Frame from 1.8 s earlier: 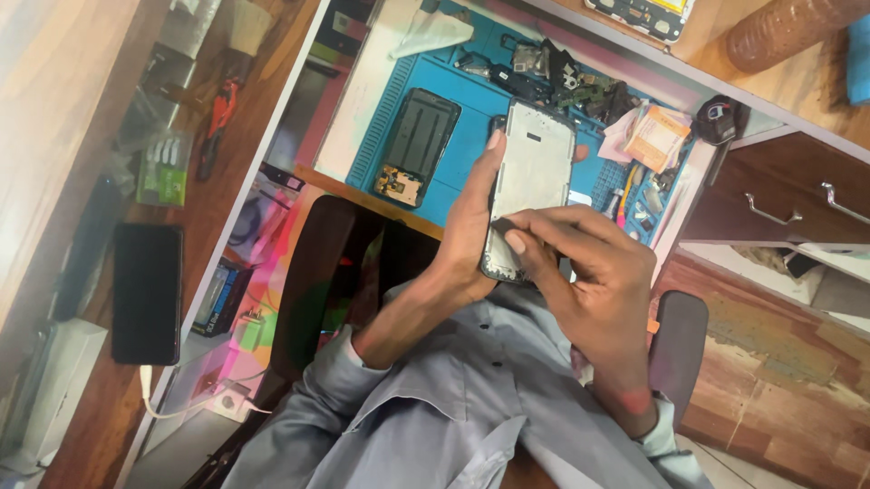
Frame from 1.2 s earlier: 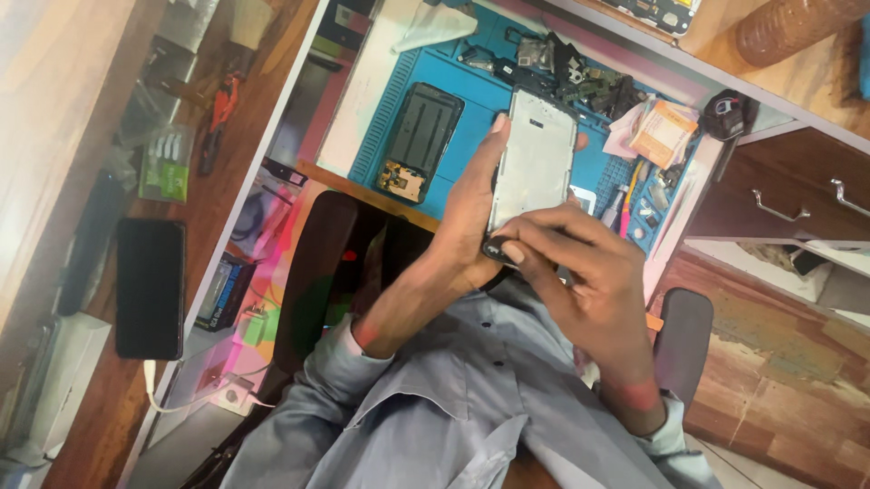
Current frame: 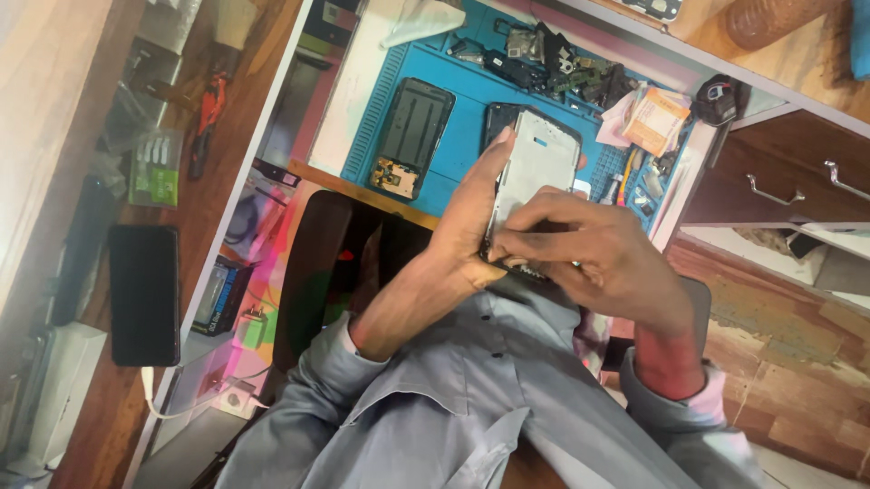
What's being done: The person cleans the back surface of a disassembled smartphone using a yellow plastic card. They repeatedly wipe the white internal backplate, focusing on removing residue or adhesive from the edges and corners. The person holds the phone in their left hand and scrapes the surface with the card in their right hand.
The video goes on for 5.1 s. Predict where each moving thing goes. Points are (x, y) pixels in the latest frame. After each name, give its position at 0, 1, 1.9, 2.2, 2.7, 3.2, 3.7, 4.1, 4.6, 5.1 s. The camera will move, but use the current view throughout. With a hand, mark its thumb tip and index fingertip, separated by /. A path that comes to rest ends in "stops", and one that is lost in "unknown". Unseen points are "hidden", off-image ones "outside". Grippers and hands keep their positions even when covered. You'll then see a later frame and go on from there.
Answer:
phone frame with white backplate: (534, 190) (533, 186) (472, 191) (497, 185) (510, 183) (533, 191) (542, 238) (531, 233) (504, 203) (482, 183)
yellow and pink toothbrush: (623, 193) (623, 193) (623, 193) (623, 193) (677, 232) (660, 175) (711, 152) (722, 164) (746, 160) (604, 159)
left hand: (510, 134)/(551, 142) (494, 119)/(555, 106) (434, 141)/(500, 137) (451, 133)/(529, 126) (469, 128)/(556, 132) (511, 147)/(583, 158) (525, 170)/(584, 160) (505, 172)/(568, 160) (494, 171)/(528, 159) (440, 144)/(485, 87)
right hand: (531, 256)/(502, 244) (747, 206)/(746, 188) (665, 187)/(676, 191) (603, 240)/(620, 226) (676, 288)/(673, 268) (636, 218)/(622, 200) (689, 191)/(686, 189) (687, 203)/(690, 205) (655, 211)/(648, 216) (577, 201)/(583, 216)

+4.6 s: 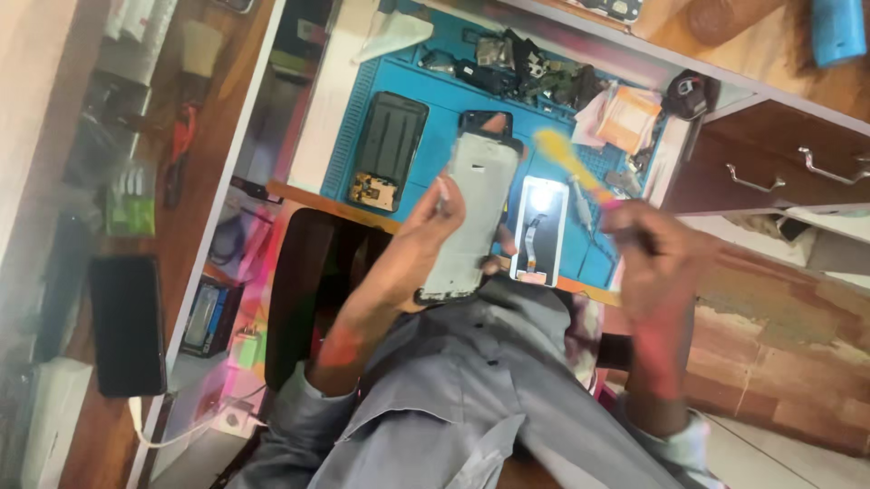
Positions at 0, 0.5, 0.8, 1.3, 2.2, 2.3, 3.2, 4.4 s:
phone frame with white backplate: (468, 217) (439, 201) (380, 169) (354, 139) (374, 153) (387, 158) (482, 210) (451, 223)
yellow and pink toothbrush: (598, 194) (529, 186) (509, 273) (523, 259) (526, 244) (519, 238) (540, 191) (560, 173)
left hand: (452, 189)/(489, 173) (392, 169)/(437, 108) (312, 145)/(350, 73) (281, 135)/(360, 69) (303, 165)/(322, 73) (327, 168)/(377, 74) (429, 183)/(482, 130) (398, 167)/(475, 127)
right hand: (614, 215)/(609, 220) (541, 209)/(549, 224) (534, 280)/(542, 288) (547, 268)/(539, 267) (543, 252)/(539, 257) (530, 242)/(529, 251) (557, 207)/(565, 218) (579, 196)/(581, 142)

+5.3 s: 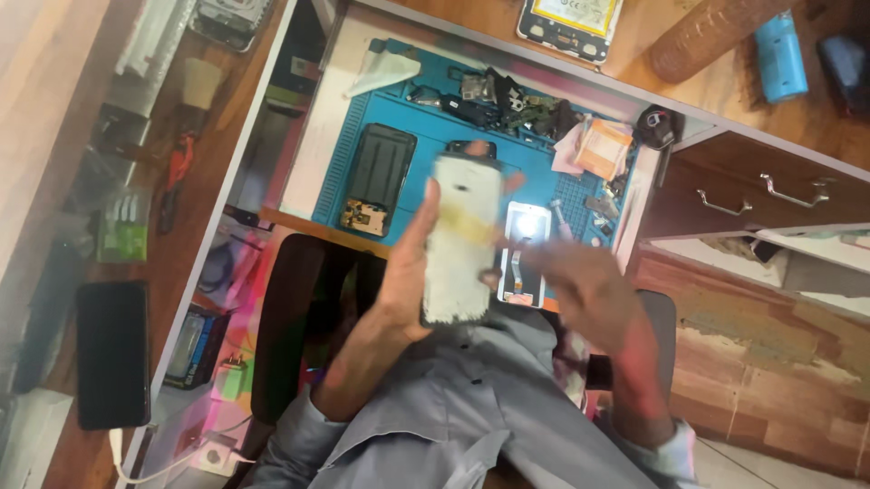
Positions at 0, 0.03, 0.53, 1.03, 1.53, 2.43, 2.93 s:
phone frame with white backplate: (462, 239) (455, 235) (440, 227) (430, 228) (424, 228) (461, 251) (446, 242)
yellow and pink toothbrush: (514, 246) (503, 276) (695, 235) (639, 199) (630, 211) stops
white-edged display panel with flex cable: (523, 254) (523, 254) (523, 254) (523, 254) (523, 254) (721, 134) (720, 93)
left hand: (422, 182)/(473, 152) (419, 179)/(464, 145) (469, 210)/(451, 152) (467, 224)/(439, 166) (450, 207)/(438, 186) (468, 215)/(460, 186) (450, 207)/(452, 185)
right hand: (548, 281)/(520, 252) (540, 299)/(512, 278) (690, 257)/(703, 232) (646, 212)/(648, 208) (560, 267)/(573, 258) (750, 149)/(739, 153) (768, 114)/(750, 122)

